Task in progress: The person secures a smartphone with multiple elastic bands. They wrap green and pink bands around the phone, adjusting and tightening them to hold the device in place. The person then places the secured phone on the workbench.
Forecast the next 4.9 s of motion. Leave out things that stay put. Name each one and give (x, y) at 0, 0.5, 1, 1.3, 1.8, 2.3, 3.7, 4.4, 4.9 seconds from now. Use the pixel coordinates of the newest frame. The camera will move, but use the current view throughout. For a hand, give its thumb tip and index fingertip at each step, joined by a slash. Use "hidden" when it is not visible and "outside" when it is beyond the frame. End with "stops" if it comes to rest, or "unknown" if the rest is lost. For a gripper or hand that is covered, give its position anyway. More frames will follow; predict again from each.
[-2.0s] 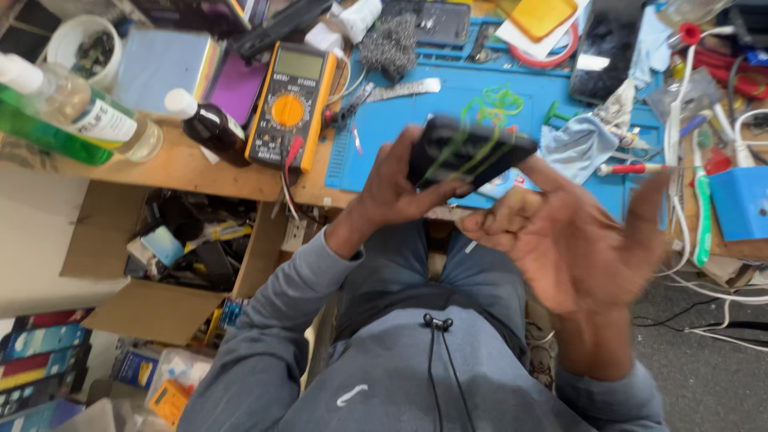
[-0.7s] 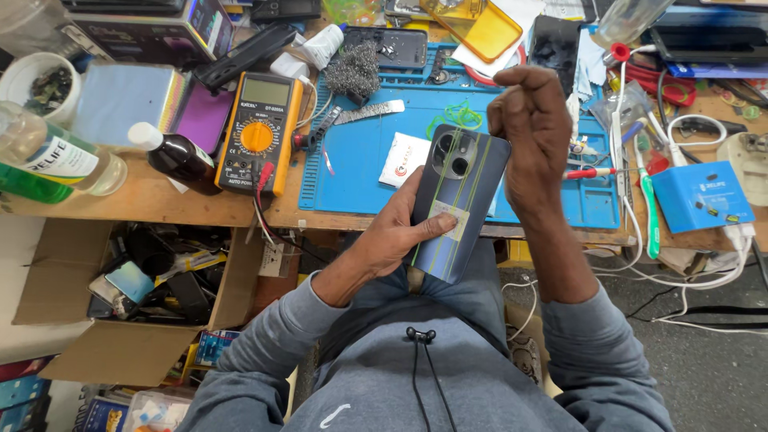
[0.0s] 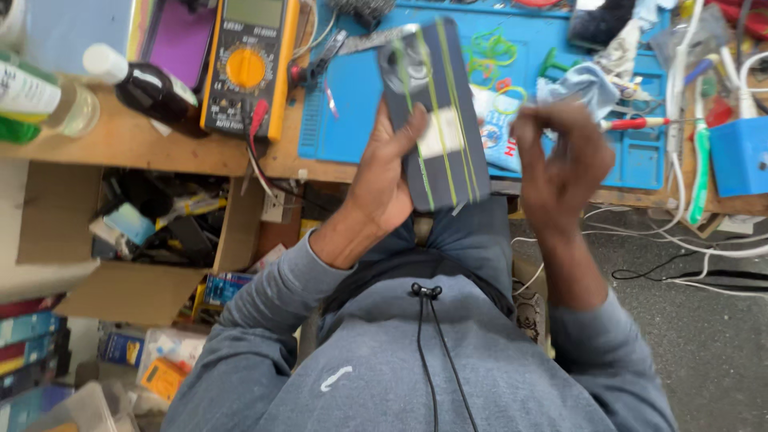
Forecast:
dark smartphone: (432, 116) (409, 103) (378, 66) (478, 84) (449, 99) (458, 95) (454, 75) (427, 109) (424, 127)
yellow-green rubber band: (510, 100) (510, 100) (518, 82) (632, 60) (514, 100) (508, 90) (531, 163) (501, 156) (490, 135)
left hand: (421, 109)/(428, 74) (386, 93)/(389, 59) (359, 37)/(377, 7) (480, 89)/(493, 40) (482, 115)/(503, 72) (480, 61)/(509, 22) (472, 83)/(454, 54) (474, 128)/(459, 86) (479, 151)/(464, 108)
right hand: (515, 112)/(524, 106) (482, 156)/(488, 142) (533, 82)/(533, 84) (658, 70)/(645, 70) (523, 117)/(526, 106) (516, 145)/(520, 127) (727, 253)/(630, 178) (515, 191)/(511, 155) (521, 131)/(490, 119)

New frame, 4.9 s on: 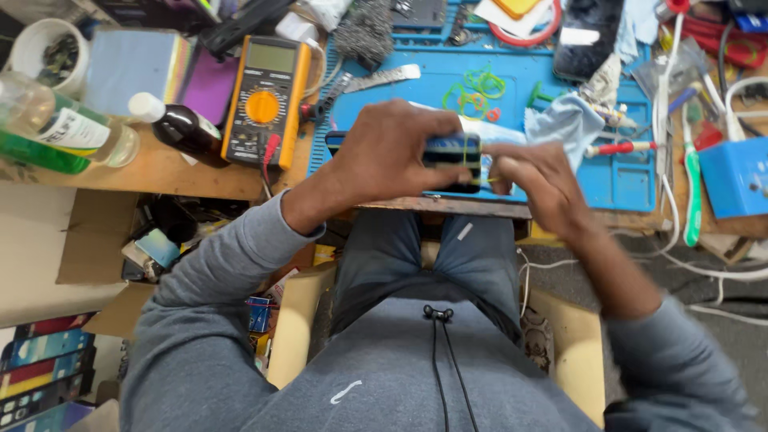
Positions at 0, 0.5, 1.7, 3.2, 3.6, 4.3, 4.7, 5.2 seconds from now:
dark smartphone: (414, 158) (371, 113) (389, 140) (367, 147) (380, 155) (365, 176) (420, 169) (427, 204)
yellow-green rubber band: (475, 166) (495, 189) (450, 175) (426, 175) (427, 191) (443, 205) (441, 164) (453, 158)
left hand: (464, 179)/(450, 142) (380, 81)/(377, 74) (427, 145)/(419, 117) (405, 150)/(398, 126) (394, 159)/(388, 134) (425, 209)/(426, 196) (435, 175)/(432, 141) (446, 165)/(455, 135)
right hand: (504, 162)/(477, 151) (659, 273)/(612, 286) (469, 270)/(459, 230) (447, 266)/(445, 239) (537, 265)/(497, 265) (544, 189)/(440, 186) (510, 202)/(508, 178) (482, 179)/(486, 165)

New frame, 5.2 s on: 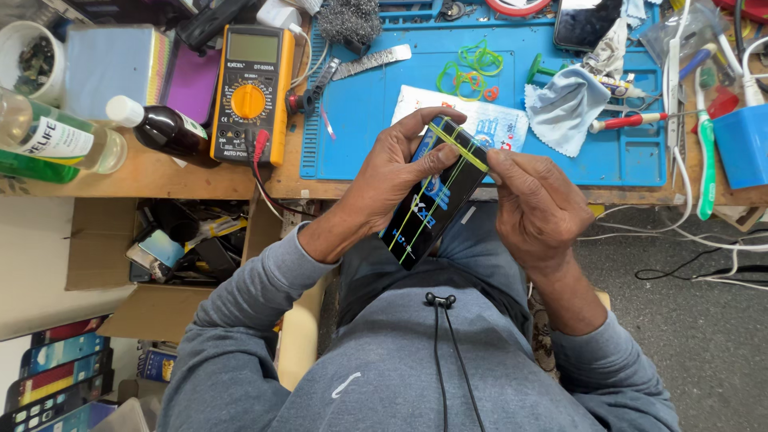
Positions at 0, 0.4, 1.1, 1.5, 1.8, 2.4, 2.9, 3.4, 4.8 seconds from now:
dark smartphone: (434, 194) (447, 201) (446, 224) (452, 223) (468, 173) (462, 179) (366, 120) (371, 106) (409, 116)
yellow-green rubber band: (460, 145) (464, 141) (458, 158) (464, 156) (466, 117) (461, 121) (299, 115) (308, 103) (348, 120)
green rubber band: hidden hidden hidden hidden hidden hidden (486, 76) (510, 51) (475, 87)
left hand: (453, 153)/(460, 120) (449, 143)/(473, 116) (453, 165)/(476, 180) (461, 150)/(486, 172) (431, 129)/(437, 93) (431, 143)/(419, 127) (326, 132)/(314, 108) (315, 112)/(314, 99) (462, 106)/(461, 87)
right hand: (491, 165)/(496, 151) (481, 173)/(489, 154) (469, 171)/(478, 155) (474, 172)/(483, 156) (480, 170)/(507, 124) (477, 169)/(494, 127) (491, 81)/(491, 68) (507, 49)/(514, 43) (487, 100)/(481, 83)

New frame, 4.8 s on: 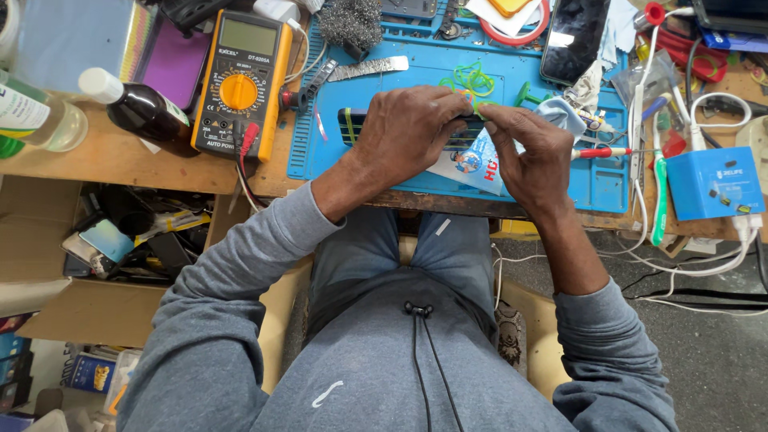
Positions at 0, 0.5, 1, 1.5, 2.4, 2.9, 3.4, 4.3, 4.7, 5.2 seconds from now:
dark smartphone: (410, 128) (409, 128) (416, 133) (418, 132) (399, 83) (383, 149) (368, 110) (381, 160) (361, 137) (364, 131)
yellow-green rubber band: (349, 125) (342, 127) hidden hidden hidden (316, 130) (313, 158) (309, 148) (305, 174) (317, 183)
green rubber band: (478, 108) (476, 113) (458, 116) (466, 125) (521, 190) (481, 179) (436, 165) (426, 168) stops
left hand: (463, 125)/(465, 106) (460, 116)/(467, 100) (448, 100)/(452, 82) (465, 97)/(473, 86) (403, 62)/(396, 44) (447, 176)/(439, 162) (407, 107)/(407, 83) (435, 191)/(429, 168) (402, 136)/(405, 106) (384, 122)/(383, 98)
right hand: (486, 122)/(483, 105) (484, 133)/(490, 124) (474, 141)/(468, 138) (473, 148)/(468, 148) (650, 290)/(600, 279) (524, 231)/(465, 169) (457, 280)/(455, 254) (464, 277)/(435, 203) (434, 261)/(438, 228) (489, 264)/(470, 262)

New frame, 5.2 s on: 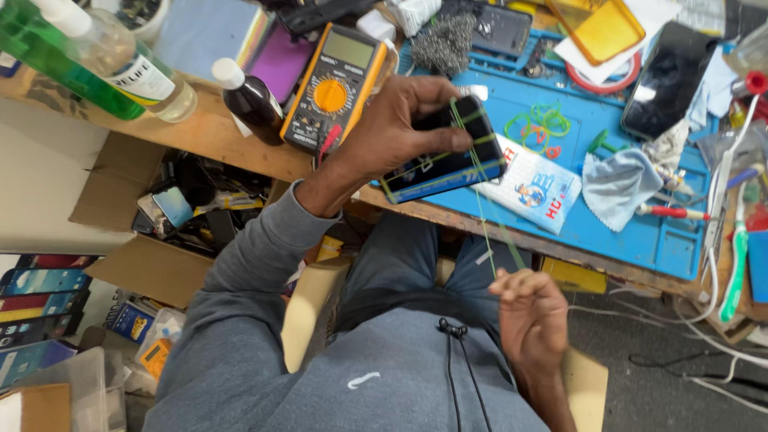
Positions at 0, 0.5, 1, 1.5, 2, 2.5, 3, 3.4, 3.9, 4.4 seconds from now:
dark smartphone: (442, 150) (452, 185) (461, 192) (465, 210) (470, 136) (474, 145) (472, 152) (479, 151) (471, 159) (474, 135)
yellow-green rubber band: (388, 190) (381, 138) (399, 224) (418, 255) (401, 124) (415, 134) (416, 133) hidden hidden hidden
green rubber band: (486, 198) (524, 224) (495, 185) (495, 178) (520, 142) (523, 161) (521, 167) (524, 158) (526, 162) (516, 130)
pink rubber band: (552, 151) (552, 151) (552, 151) (552, 151) (564, 140) (547, 136) (572, 135) (590, 133) (509, 154) (500, 150)
left hand: (464, 145)/(465, 123) (492, 222)/(492, 208) (498, 188)/(503, 172) (488, 179)/(496, 167) (516, 149)/(537, 119) (542, 139)/(543, 122) (538, 124)/(524, 114) (492, 147)/(495, 121) (485, 156)/(488, 137) (472, 131)/(485, 109)
right hand: (540, 301)/(517, 295) (674, 278)/(522, 218) (499, 222)/(513, 223) (524, 205)/(542, 204) (562, 146)/(565, 138) (553, 137)/(552, 132) (639, 137)/(617, 136) (597, 140)/(594, 109) (493, 177)/(529, 139) (503, 189)/(535, 174)

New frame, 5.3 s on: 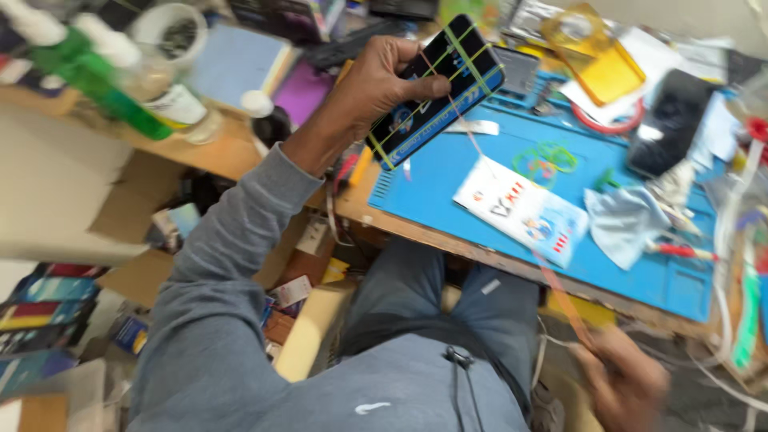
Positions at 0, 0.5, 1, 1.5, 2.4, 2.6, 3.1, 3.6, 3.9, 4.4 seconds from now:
dark smartphone: (434, 94) (500, 163) (490, 182) (475, 152) (463, 183) (460, 168) (485, 242) (486, 225) (495, 232) (496, 222)
yellow-green rubber band: (379, 151) (402, 180) (424, 208) (413, 196) (400, 212) (397, 210) (408, 234) (419, 258) (446, 283) (456, 276)
green rubber band: (467, 60) (507, 156) (532, 178) (510, 138) (506, 178) (494, 156) (521, 263) (524, 214) (525, 196) (521, 183)
pink rubber band: (516, 222) (571, 279) (515, 208) (502, 220) (485, 220) (482, 223) (515, 291) (502, 222) (507, 217) (506, 208)
left hand: (454, 98)/(454, 84) (504, 188)/(498, 160) (509, 196)/(508, 173) (483, 162)/(482, 141) (474, 198)/(482, 170) (463, 180)/(465, 153) (479, 249)/(480, 227) (502, 233)/(507, 211) (498, 224)/(508, 202) (487, 208)/(486, 177)
right hand: (577, 346)/(587, 341) (757, 361)/(655, 293) (519, 306)/(503, 274) (586, 348)/(547, 339) (493, 328)/(495, 289) (492, 336)/(493, 311) (744, 386)/(575, 281) (510, 256)/(519, 251) (529, 243)/(545, 241) (516, 244)/(557, 217)

